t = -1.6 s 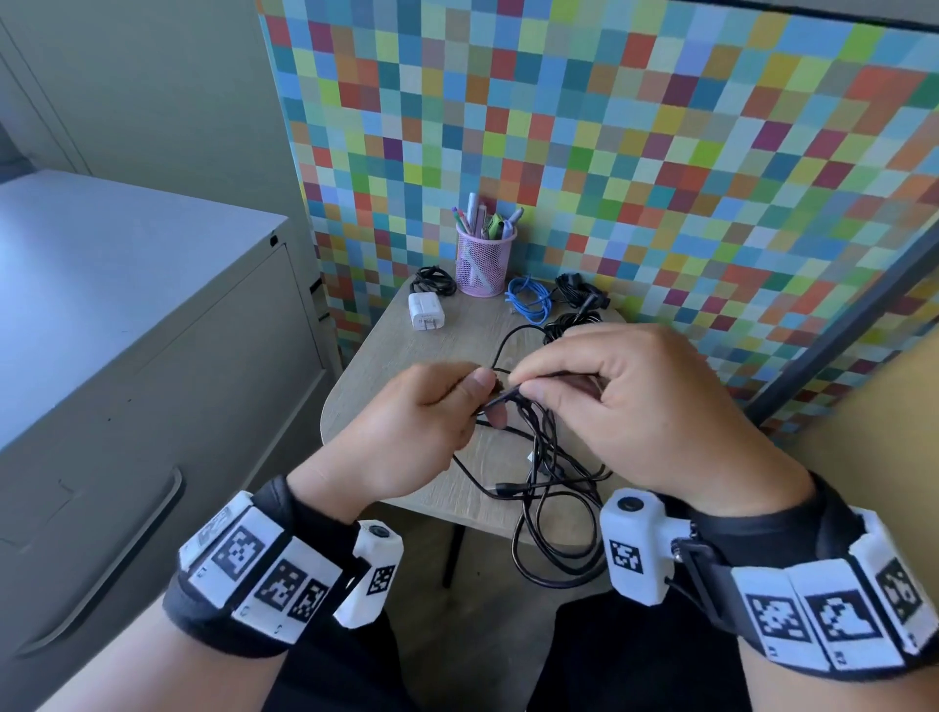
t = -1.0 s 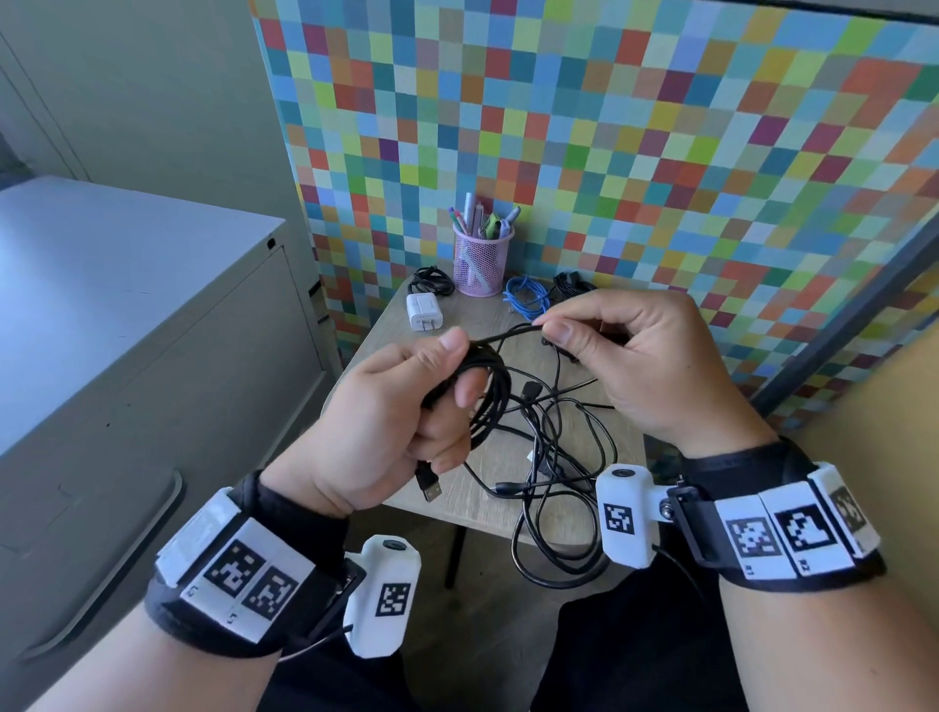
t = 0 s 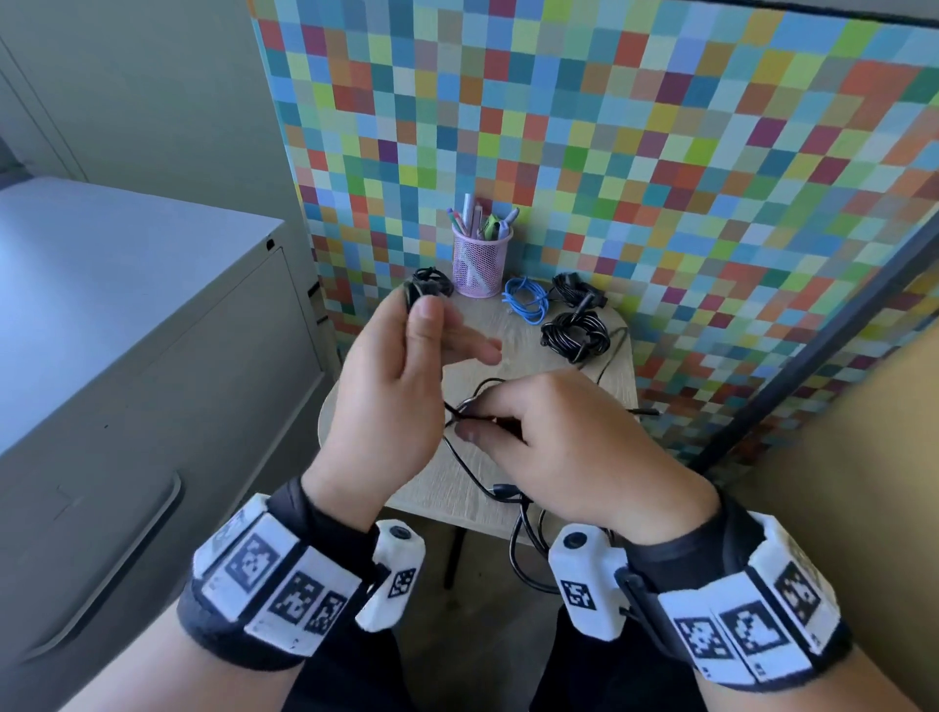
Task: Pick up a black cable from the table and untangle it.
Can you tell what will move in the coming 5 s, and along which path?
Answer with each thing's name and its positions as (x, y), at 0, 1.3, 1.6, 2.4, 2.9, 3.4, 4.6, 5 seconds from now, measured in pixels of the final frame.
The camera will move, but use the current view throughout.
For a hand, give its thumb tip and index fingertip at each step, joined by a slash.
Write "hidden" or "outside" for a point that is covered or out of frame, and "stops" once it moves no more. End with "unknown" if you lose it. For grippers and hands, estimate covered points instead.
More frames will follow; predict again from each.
black USB cable: (449, 411) (433, 354) (450, 320) (490, 384) (494, 379) (502, 379) (449, 365) (470, 371)
left hand: (426, 305)/(453, 340) (417, 307)/(469, 315) (455, 333)/(476, 362) (459, 334)/(480, 425) (468, 331)/(471, 399) (476, 316)/(492, 371) (406, 294)/(407, 355) (415, 301)/(415, 353)
right hand: (461, 424)/(469, 442) (476, 401)/(488, 428) (478, 413)/(478, 429) (500, 358)/(472, 379) (486, 406)/(477, 403) (473, 389)/(526, 362) (464, 433)/(466, 418) (499, 370)/(481, 370)

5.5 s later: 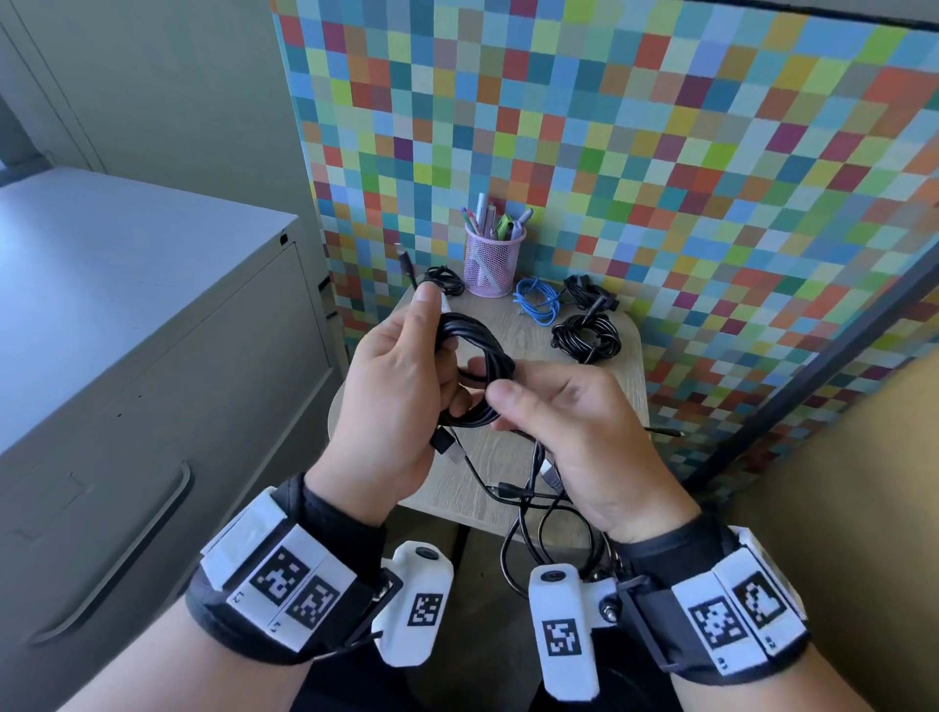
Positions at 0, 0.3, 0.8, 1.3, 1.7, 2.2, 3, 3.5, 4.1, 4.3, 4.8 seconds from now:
black USB cable: (481, 360) (484, 367) (483, 361) (478, 348) (476, 353) (452, 327) (471, 320) (518, 320) (503, 328) (508, 327) (507, 321)
left hand: (425, 288)/(432, 351) (430, 298)/(453, 340) (434, 292)/(456, 336) (440, 287)/(433, 331) (438, 286)/(430, 329) (382, 253)/(397, 310) (413, 327)/(434, 313) (479, 336)/(490, 332) (478, 343)/(487, 354) (479, 342)/(490, 355) (484, 334)/(497, 360)
right hand: (496, 386)/(468, 379) (480, 399)/(490, 320) (456, 407)/(468, 310) (501, 378)/(501, 338) (509, 378)/(497, 355) (503, 392)/(484, 368) (483, 386)/(472, 374) (530, 375)/(518, 366) (533, 365)/(522, 356) (536, 365)/(522, 346) (527, 369)/(501, 343)

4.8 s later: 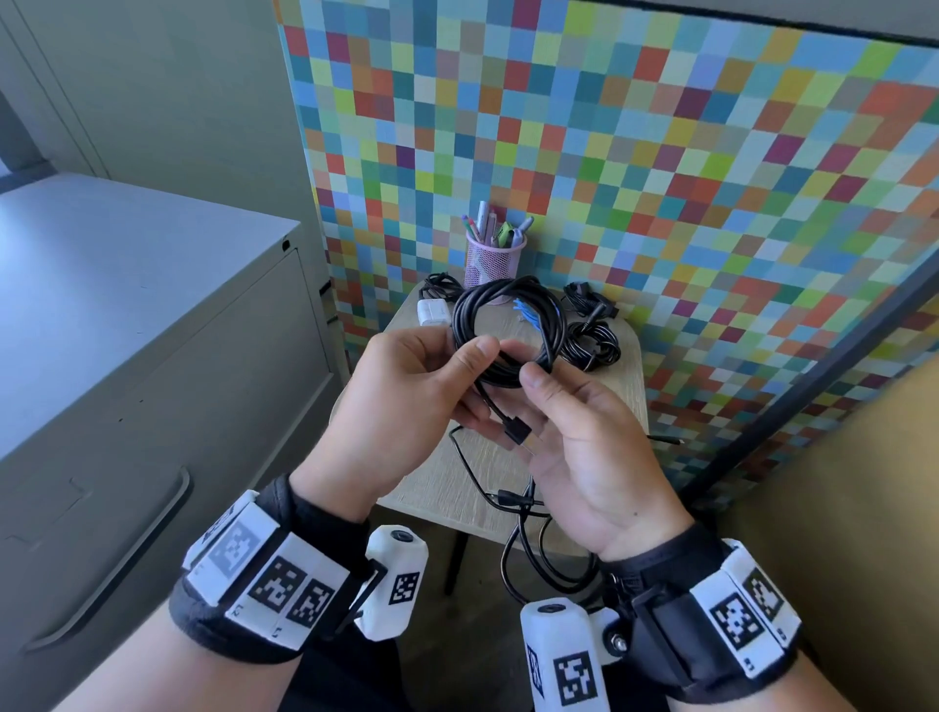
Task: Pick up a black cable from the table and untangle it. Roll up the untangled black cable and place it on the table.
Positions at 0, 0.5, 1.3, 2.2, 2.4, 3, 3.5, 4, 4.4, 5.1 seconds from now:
black USB cable: (508, 329) (513, 331) (507, 329) (498, 308) (488, 322) stops
thin black USB cable: (477, 478) (477, 478) (477, 478) (477, 478) (477, 478) (477, 478) (544, 432) (590, 419) (614, 395) (555, 370)
thick black HDMI cable: (531, 531) (531, 531) (531, 531) (531, 531) (531, 531) (542, 492) (506, 467) (507, 449) (524, 468) (512, 450)
left hand: (485, 342)/(497, 367) (487, 343)/(483, 382) (480, 342)/(481, 376) (444, 410)/(449, 418) (444, 413)/(448, 420) (456, 419)/(458, 417) (411, 380)/(416, 394) (427, 388)/(427, 371) (541, 395)/(513, 345) (419, 360)/(428, 324)
right hand: (527, 377)/(502, 351) (534, 371)/(510, 365) (518, 373)/(503, 341) (522, 308)/(526, 302) (523, 321)/(512, 313) (584, 426)/(567, 398) (562, 469)/(558, 476) (627, 378)/(616, 383) (616, 386)/(602, 386) (713, 363)/(703, 364)

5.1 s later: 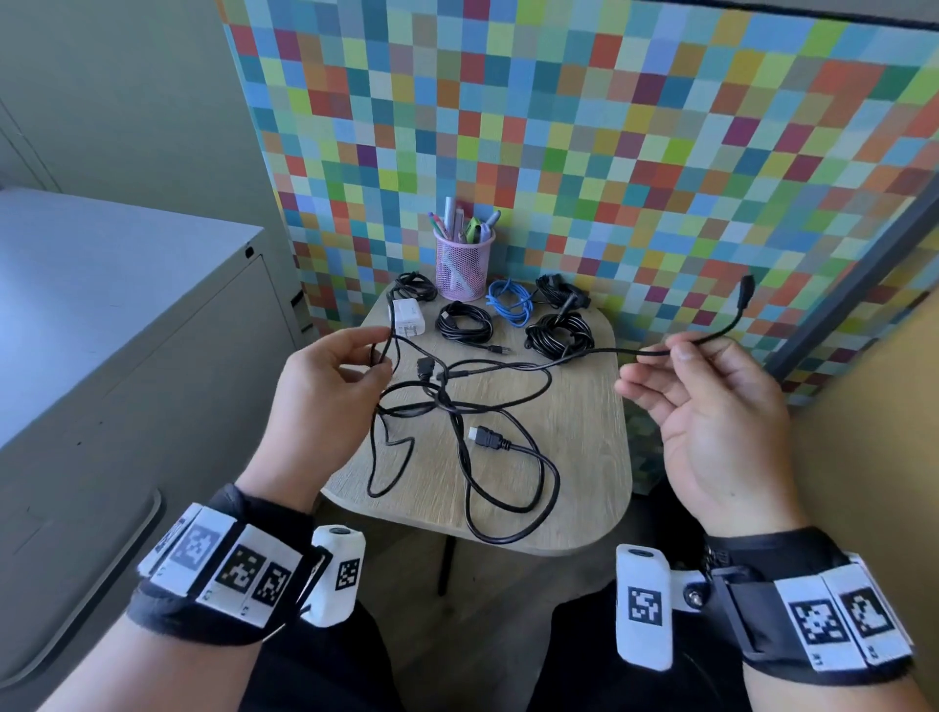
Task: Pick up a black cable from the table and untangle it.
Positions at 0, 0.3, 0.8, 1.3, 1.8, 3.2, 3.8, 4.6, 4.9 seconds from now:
thin black USB cable: (506, 367) (517, 416) (544, 452) (439, 386) (471, 407) (462, 405) (469, 406) (460, 369) (457, 368)
thick black HDMI cable: (484, 448) (487, 450) (508, 480) (478, 475) (486, 457) (498, 459) (500, 465) (500, 455) (500, 455)
left hand: (385, 363)/(392, 325) (387, 377)/(401, 329) (488, 451)/(499, 410) (457, 407)/(475, 402) (411, 360)/(428, 350) (440, 388)/(458, 378) (451, 390)/(450, 385) (380, 327)/(397, 354) (287, 281)/(313, 308)
right hand: (678, 348)/(667, 350) (638, 360)/(642, 331) (570, 431)/(555, 419) (475, 456)/(473, 448) (554, 379)/(549, 395) (484, 396)/(496, 402) (492, 391)/(490, 405) (526, 384)/(533, 413) (553, 388)/(554, 392)

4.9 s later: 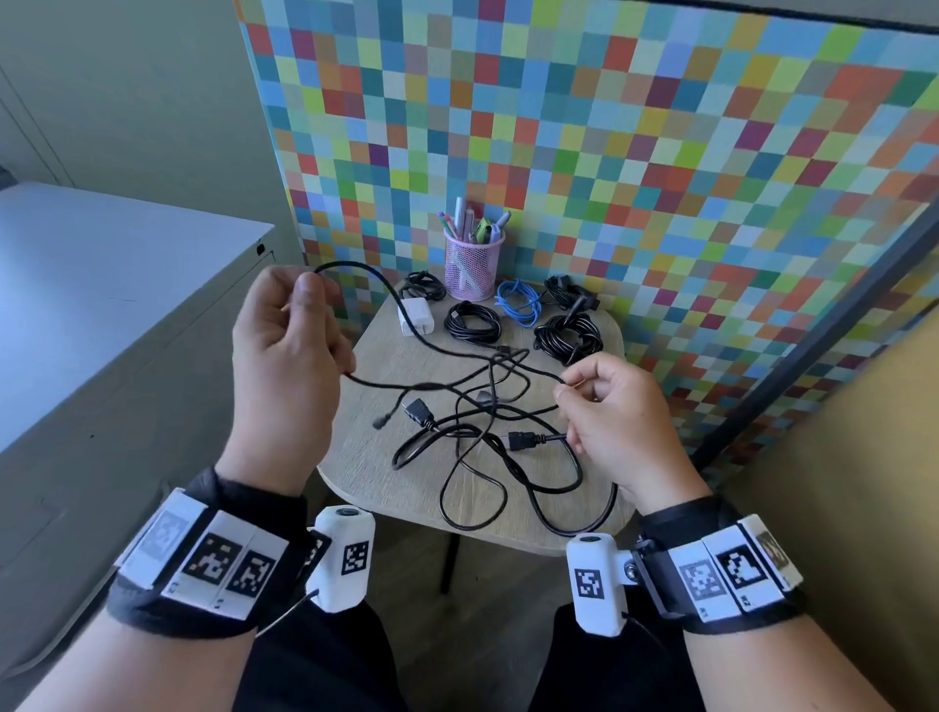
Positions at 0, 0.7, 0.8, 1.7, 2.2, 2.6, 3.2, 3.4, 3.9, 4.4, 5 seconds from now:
thin black USB cable: (469, 367) (455, 389) (476, 379) (476, 370) (501, 377) (470, 349) (470, 386) (465, 396) (431, 361) (397, 348) (366, 349)
thick black HDMI cable: (506, 458) (506, 458) (506, 458) (506, 458) (506, 458) (506, 458) (506, 458) (506, 458) (506, 458) (456, 450) (538, 391)
left hand: (304, 278)/(328, 306) (381, 308)/(392, 314) (410, 315)/(420, 322) (388, 282)/(383, 303) (411, 312)/(420, 316) (478, 400)/(501, 415) (444, 405)/(449, 339) (495, 428)/(484, 389) (404, 315)/(429, 321) (373, 288)/(405, 283) (301, 278)/(340, 305)
right hand: (563, 389)/(564, 393) (549, 382)/(555, 365) (500, 388)/(505, 349) (592, 316)/(595, 322) (567, 310)/(532, 356) (498, 344)/(486, 349) (523, 382)/(500, 348) (521, 372)/(503, 359) (500, 408)/(504, 349) (458, 461)/(460, 464) (555, 389)/(541, 398)

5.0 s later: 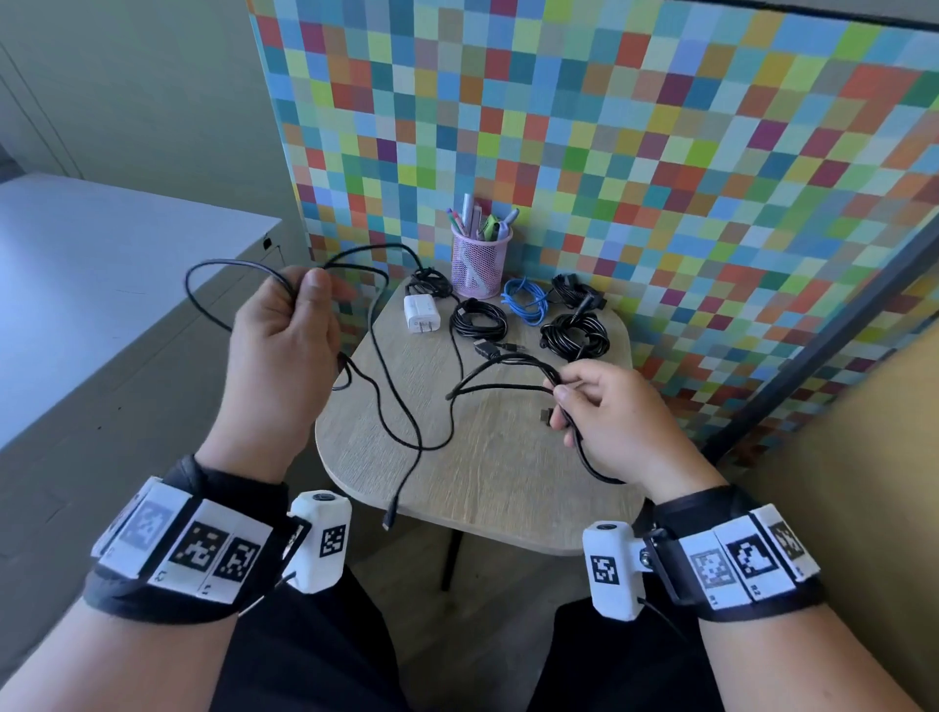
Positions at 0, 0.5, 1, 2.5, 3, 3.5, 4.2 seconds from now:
thin black USB cable: (374, 345) (402, 367) (447, 403) (443, 420) (485, 403) (480, 381) (477, 421)
thick black HDMI cable: (546, 389) (541, 399) (516, 398) (516, 398) hidden hidden hidden
left hand: (310, 272)/(349, 300) (400, 303)/(429, 327) (435, 326)/(455, 388) (436, 324)/(467, 293) (469, 379)/(474, 430) (461, 375)/(508, 423) (464, 392)/(478, 423)
right hand: (562, 388)/(548, 396) (551, 392)/(538, 362) (536, 381)/(507, 364) (434, 425)/(434, 444) (490, 398)/(487, 414) (505, 357)/(482, 359) (469, 440)/(478, 449)

